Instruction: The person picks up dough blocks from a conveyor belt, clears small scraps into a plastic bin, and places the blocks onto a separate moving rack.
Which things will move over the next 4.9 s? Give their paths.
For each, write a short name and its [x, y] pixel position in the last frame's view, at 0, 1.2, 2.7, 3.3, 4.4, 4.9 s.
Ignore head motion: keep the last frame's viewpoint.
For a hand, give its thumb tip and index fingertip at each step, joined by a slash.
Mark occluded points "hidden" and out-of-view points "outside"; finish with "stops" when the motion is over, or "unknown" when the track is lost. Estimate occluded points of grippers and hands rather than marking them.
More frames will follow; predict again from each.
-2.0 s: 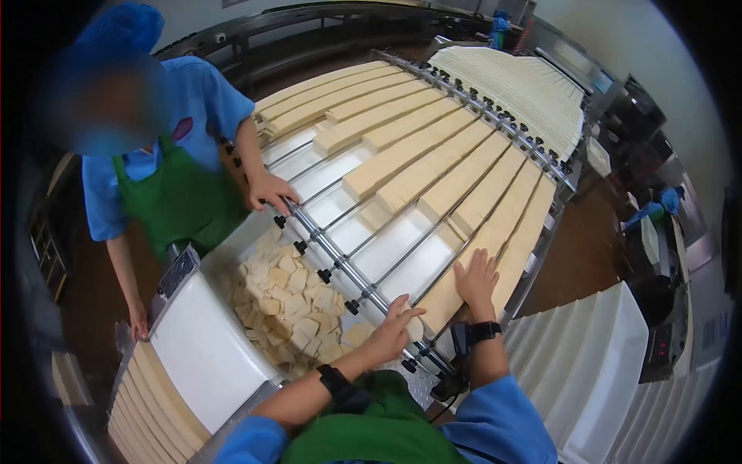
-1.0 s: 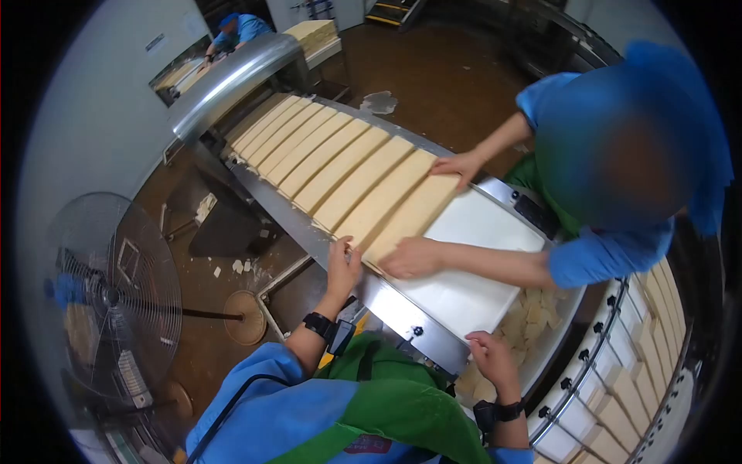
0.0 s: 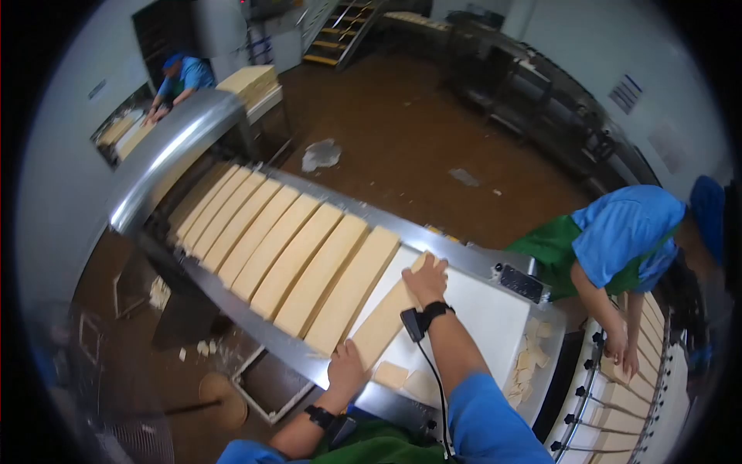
long pale dough block: [388, 313] [563, 461] [595, 461] stops
long pale dough block: [354, 290] [354, 290] [354, 290] [400, 313] [545, 401] [584, 436]
left hand: [372, 370]/[346, 341] outside [414, 383]/[400, 362] [380, 379]/[356, 350] [498, 411]/[514, 384] [572, 445]/[589, 434]
right hand: [407, 272]/[431, 255] [595, 457]/[588, 461] [565, 456]/[569, 450] [451, 327]/[465, 307] [571, 393]/[585, 402] [599, 434]/[602, 440]

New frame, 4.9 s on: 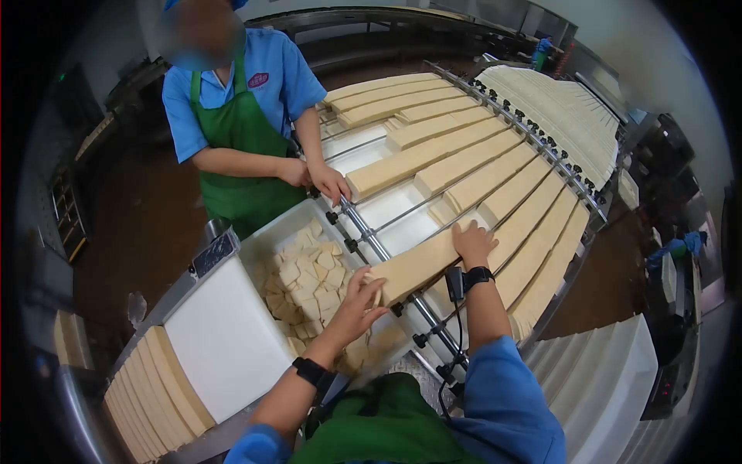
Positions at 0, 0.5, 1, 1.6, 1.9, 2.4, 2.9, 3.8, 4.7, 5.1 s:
long pale dough block: [417, 264] [467, 233] [466, 232] [466, 232] [466, 232] hidden hidden hidden hidden hidden
long pale dough block: [161, 389] [161, 389] [161, 389] [161, 389] [161, 389] [161, 389] [169, 382] [251, 326] [397, 233] [410, 227]
left hand: [382, 308]/[381, 280] [364, 288]/[374, 269] [304, 372]/[307, 366] [306, 375]/[307, 371] [253, 387]/[254, 380] [196, 426]/[184, 432] [199, 415]/[179, 420] [242, 371]/[217, 349] [351, 273]/[344, 248] [370, 260]/[369, 237]
right hand: [450, 232]/[471, 226] [409, 271]/[401, 260] [404, 279]/[397, 267] [383, 289]/[377, 280] [320, 362]/[315, 359] [230, 421]/[230, 419] [158, 362]/[149, 342] [261, 278]/[286, 257] [443, 201]/[449, 202] [441, 202]/[452, 193]

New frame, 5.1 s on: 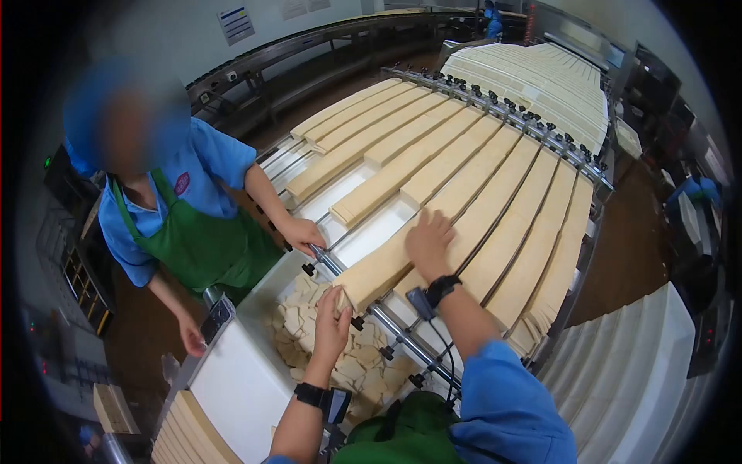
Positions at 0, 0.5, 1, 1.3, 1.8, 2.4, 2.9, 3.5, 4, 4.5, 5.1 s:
long pale dough block: [383, 264] [398, 254] [382, 270] [382, 272] [392, 263] [394, 265] [395, 267] [397, 259] [404, 257] [395, 262] [393, 263]
small dough scrap: hidden hidden [274, 438] [274, 438] [274, 438] [281, 437] [277, 437] [298, 423] [303, 420] hidden hidden
left hand: [346, 310]/[339, 288] [317, 374]/[314, 362] [317, 426]/[316, 425] [318, 427]/[317, 426] [326, 429]/[326, 423] [329, 425]/[324, 425] [322, 431]/[315, 435] stops
right hand: [415, 227]/[425, 212] [349, 306]/[346, 297] [347, 307]/[342, 300] [348, 305]/[343, 297] [357, 298]/[352, 289] [343, 310]/[345, 293] [356, 299]/[351, 291] stops

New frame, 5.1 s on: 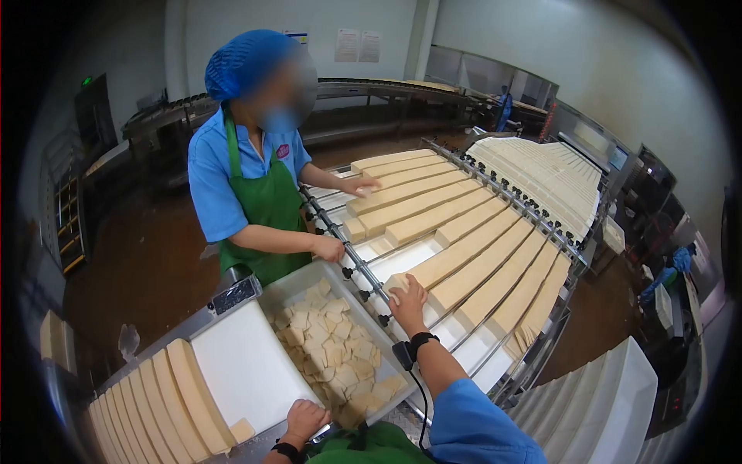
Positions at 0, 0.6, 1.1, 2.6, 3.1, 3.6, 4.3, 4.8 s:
long pale dough block: [436, 268] [435, 268] [430, 269] hidden hidden [419, 268] hidden hidden
long pale dough block: [179, 404] [179, 404] [179, 404] [196, 391] [214, 384] [310, 328] [409, 249] [418, 242]
left hand: [328, 412]/[319, 417] [329, 412]/[319, 417] [329, 411]/[319, 416] [226, 436]/[203, 436] [234, 432]/[204, 421] [287, 376]/[266, 353] [371, 276]/[369, 258] [343, 285]/[341, 272]
right hand: [391, 301]/[390, 291] [399, 297]/[395, 288] [394, 299]/[389, 292] [188, 371]/[183, 349] [199, 348]/[209, 324] [334, 291]/[360, 280] [427, 241]/[439, 236] [393, 267]/[397, 250]

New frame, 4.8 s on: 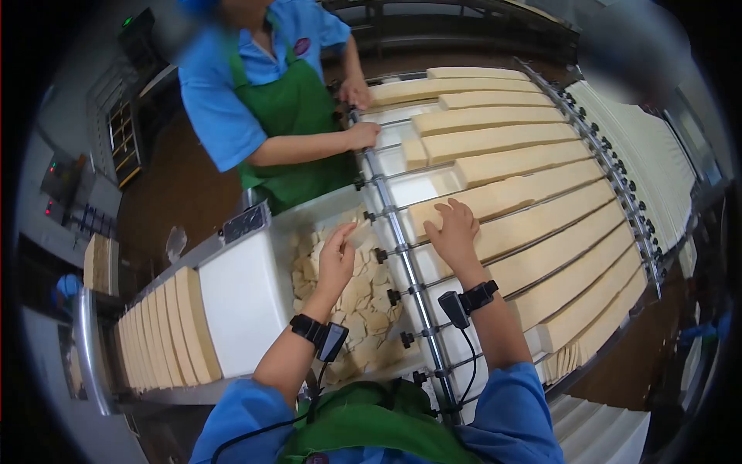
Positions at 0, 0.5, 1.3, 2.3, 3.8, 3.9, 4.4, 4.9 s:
long pale dough block: [466, 208] [446, 221] hidden hidden hidden hidden hidden hidden
long pale dough block: [197, 325] [197, 325] [215, 322] [442, 392] [520, 394] [520, 393] [519, 390] [551, 374]
left hand: [348, 244]/[351, 226] [222, 360]/[201, 358] [226, 371]/[203, 366] [359, 426]/[371, 428] [450, 437]/[472, 445] [452, 436]/[473, 443] [457, 436]/[476, 437] [445, 421]/[447, 419]
right hand: [429, 227]/[441, 204] [344, 249]/[343, 221] [181, 292]/[185, 268] [521, 374]/[531, 373] [566, 359]/[579, 347] [566, 358]/[580, 346] [566, 354]/[579, 345] [472, 412]/[496, 391]

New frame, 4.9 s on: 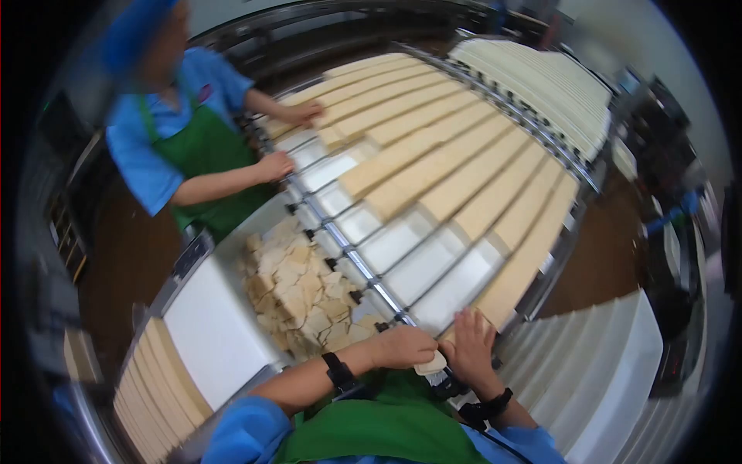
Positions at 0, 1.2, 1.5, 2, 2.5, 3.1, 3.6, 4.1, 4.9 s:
long pale dough block: [509, 284] hidden hidden [520, 267] [520, 267] [520, 267] [520, 267] hidden hidden
long pale dough block: [176, 371] [189, 361] [192, 366] [247, 325] [415, 320] [467, 270] [470, 261] hidden hidden
long pale dough block: [148, 392] [148, 392] [148, 392] [148, 392] [148, 392] [148, 392] [148, 392] [183, 368] [192, 369]
left hand: [422, 359]/[423, 355] [210, 408]/[192, 411] [212, 406]/[193, 406] [233, 372]/[209, 358] [351, 373]/[365, 360] [400, 332]/[403, 327] [259, 340]/[254, 331] [208, 414]/[187, 422] [208, 411]/[189, 412]
right hand: [446, 343]/[459, 315] [162, 344]/[157, 322] [157, 341]/[154, 319] [243, 282]/[266, 259] [460, 263]/[482, 263] [432, 312]/[432, 295] [423, 320]/[418, 315] [281, 316]/[274, 311] [153, 349]/[148, 327]

